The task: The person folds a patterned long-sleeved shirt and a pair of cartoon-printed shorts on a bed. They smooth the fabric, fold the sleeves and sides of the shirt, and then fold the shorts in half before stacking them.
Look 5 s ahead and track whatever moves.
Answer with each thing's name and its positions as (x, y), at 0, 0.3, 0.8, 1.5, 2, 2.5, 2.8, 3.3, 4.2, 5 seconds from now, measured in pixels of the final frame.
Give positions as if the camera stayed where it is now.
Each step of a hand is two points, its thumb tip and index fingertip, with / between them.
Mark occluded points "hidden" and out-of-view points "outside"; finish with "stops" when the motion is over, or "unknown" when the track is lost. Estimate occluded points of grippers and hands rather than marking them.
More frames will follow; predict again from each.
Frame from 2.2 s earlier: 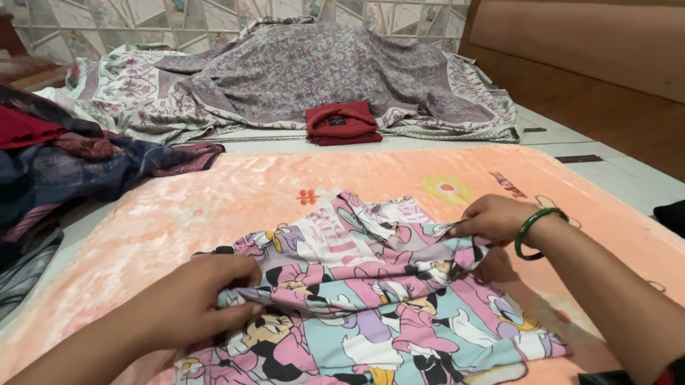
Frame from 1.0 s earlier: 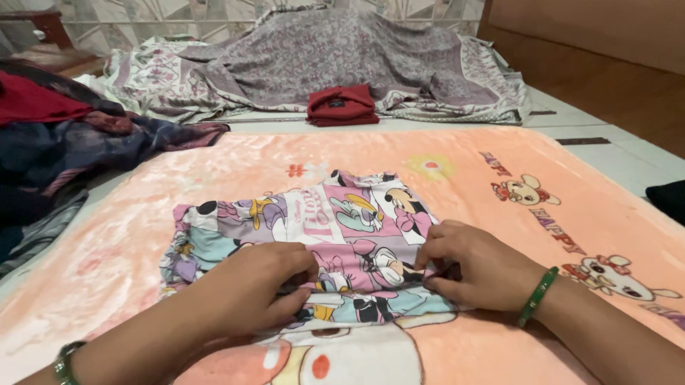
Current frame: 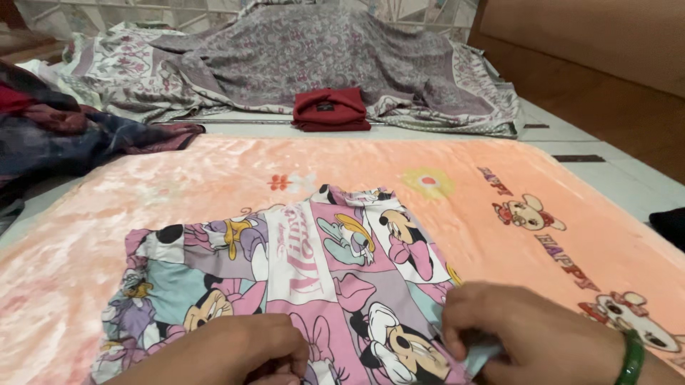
pink cartoon-printed shorts: (300, 294) (314, 303) (321, 295) (315, 298) (312, 296) (307, 291) (302, 289) (296, 294) stops
left hand: (291, 380)/(287, 374) outside/(319, 340) outside/(339, 327) (310, 372)/(320, 306) (183, 230)/(155, 212) (156, 254)/(132, 245) (200, 241)/(170, 187) (310, 362)/(296, 258) (222, 362)/(206, 259) (223, 362)/(168, 259)
right hand: (482, 369)/(466, 355) (436, 289)/(441, 289) (383, 206)/(385, 196) (362, 211)/(363, 194) (349, 276)/(350, 220) (348, 278)/(349, 222) (346, 277)/(347, 222) (344, 280)/(348, 223) (336, 366)/(313, 264) (282, 280)/(271, 226)

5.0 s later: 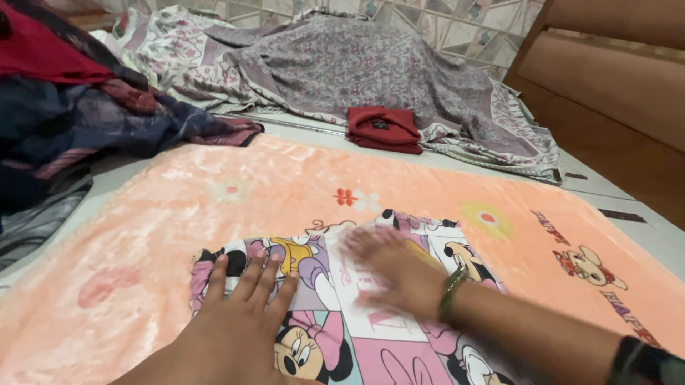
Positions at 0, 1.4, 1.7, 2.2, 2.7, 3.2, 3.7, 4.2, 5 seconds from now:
pink cartoon-printed shorts: (359, 319) (359, 319) (348, 314) (357, 308) (410, 311) (453, 305) (419, 307) (433, 302) (419, 302)
left hand: (313, 383)/(287, 272) (296, 302)/(277, 247) (241, 283)/(185, 299) (283, 247)/(270, 262) (478, 267)/(468, 265) outside/(495, 318) (422, 381)/(451, 363) (446, 345)/(458, 313) (377, 251)/(380, 260)
right hand: (363, 303)/(349, 244) outside/(472, 307) outside/(458, 326) outside/(475, 312) (560, 265)/(503, 285) (550, 294)/(525, 283) (520, 343)/(497, 284) outside/(485, 303) (524, 297)/(508, 261)

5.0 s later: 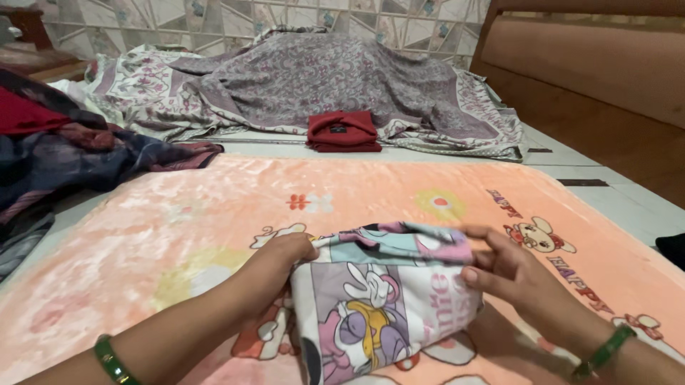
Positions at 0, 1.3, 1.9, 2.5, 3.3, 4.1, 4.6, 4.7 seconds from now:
pink cartoon-printed shorts: (383, 297) (369, 305) (370, 311) (375, 308) (405, 300) (488, 264) (634, 194) (657, 179)
left hand: (312, 252)/(318, 260) (353, 304)/(352, 243) outside/(345, 262) outside/(344, 263) (309, 305)/(331, 264) (361, 300)/(375, 231) (555, 291)/(530, 234) (562, 290)/(536, 238)
right hand: (459, 278)/(451, 246) (383, 335)/(371, 253) (395, 339)/(377, 256) (393, 277)/(421, 275) (385, 275)/(377, 272) (459, 217)/(444, 221) (661, 158)/(648, 161) outside

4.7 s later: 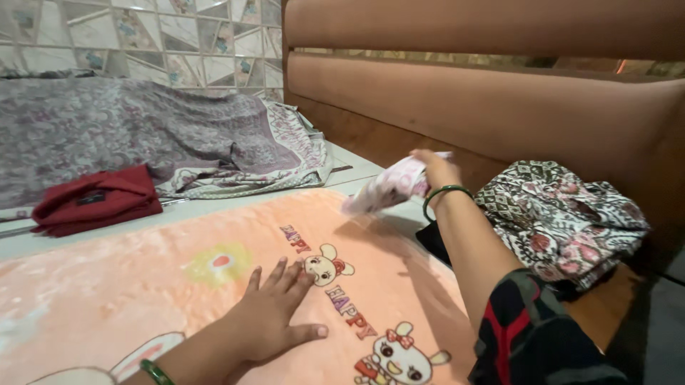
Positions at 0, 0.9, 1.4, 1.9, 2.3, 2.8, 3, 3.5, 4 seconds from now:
pink cartoon-printed shorts: (394, 184) (408, 195) (424, 204) (394, 214) hidden hidden hidden hidden hidden
left hand: (323, 329)/(306, 272) (312, 332)/(302, 275) (315, 331)/(306, 277) (287, 352)/(267, 293) outside outside unknown
right hand: (413, 153)/(416, 157) (401, 213)/(396, 203) (403, 219)/(400, 213) (284, 296)/(293, 290) (286, 324)/(291, 304) outside unknown

